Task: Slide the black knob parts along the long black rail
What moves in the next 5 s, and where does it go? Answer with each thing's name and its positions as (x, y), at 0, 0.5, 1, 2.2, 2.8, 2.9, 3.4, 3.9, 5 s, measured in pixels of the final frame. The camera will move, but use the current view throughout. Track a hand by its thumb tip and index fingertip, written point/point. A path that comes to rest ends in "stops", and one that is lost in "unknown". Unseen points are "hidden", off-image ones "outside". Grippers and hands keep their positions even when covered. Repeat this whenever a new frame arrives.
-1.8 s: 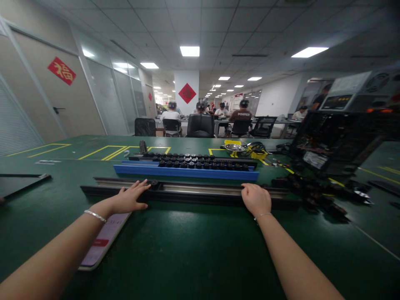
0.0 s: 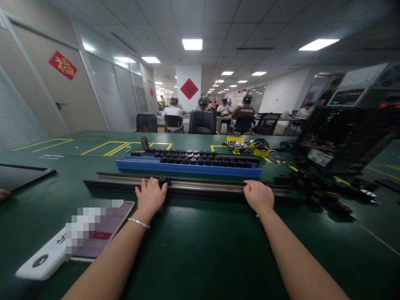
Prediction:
black round knob slider: (162, 181) (165, 181) (170, 181) (177, 182) (180, 182) (180, 182) (181, 183) (184, 183) (192, 184)
left hand: (166, 184)/(158, 182) (165, 186)/(160, 184) (166, 186)/(163, 185) (171, 187)/(170, 185) (176, 189)/(174, 185) (177, 190)/(175, 185) (179, 192)/(175, 184) (181, 194)/(179, 184) (183, 198)/(185, 185)

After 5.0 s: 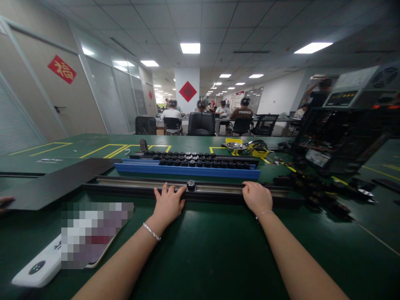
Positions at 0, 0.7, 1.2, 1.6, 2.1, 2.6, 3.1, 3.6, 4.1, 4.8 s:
black round knob slider: (191, 186) (194, 186) (195, 186) (195, 186) (197, 186) (201, 186) (204, 187) (207, 187) (210, 188) (212, 188)
right hand: (247, 187)/(242, 184) (203, 202)/(198, 191) (205, 201)/(198, 191) (206, 201)/(199, 191) (208, 200)/(201, 191) (211, 199)/(204, 191) (214, 198)/(206, 192) (216, 197)/(211, 193) (219, 197)/(214, 194) (220, 196)/(215, 194)

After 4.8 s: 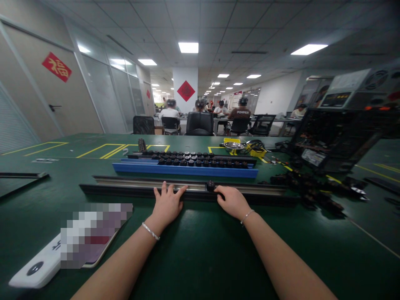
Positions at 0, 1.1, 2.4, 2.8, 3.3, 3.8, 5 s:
black round knob slider: (211, 187) (214, 187) (219, 186) (220, 186) (222, 186) (224, 186) (230, 186)
right hand: (219, 195)/(214, 193) (223, 194)/(218, 194) (216, 189)/(218, 181) (217, 188)/(218, 183) (220, 187)/(221, 184) (221, 187)/(222, 185) (226, 187)/(229, 186)

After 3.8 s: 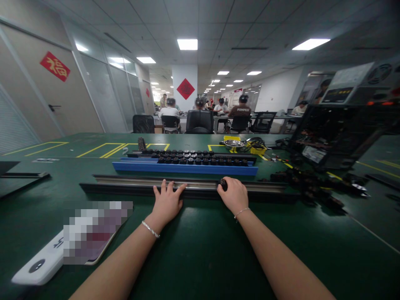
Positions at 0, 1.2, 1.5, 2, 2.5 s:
black round knob slider: (224, 184) (229, 184) (230, 184) (232, 183) (234, 184)
right hand: (221, 185)/(222, 183) (225, 184)/(228, 184) (226, 185)/(230, 183) (227, 185)/(234, 181) (230, 184)/(233, 182)

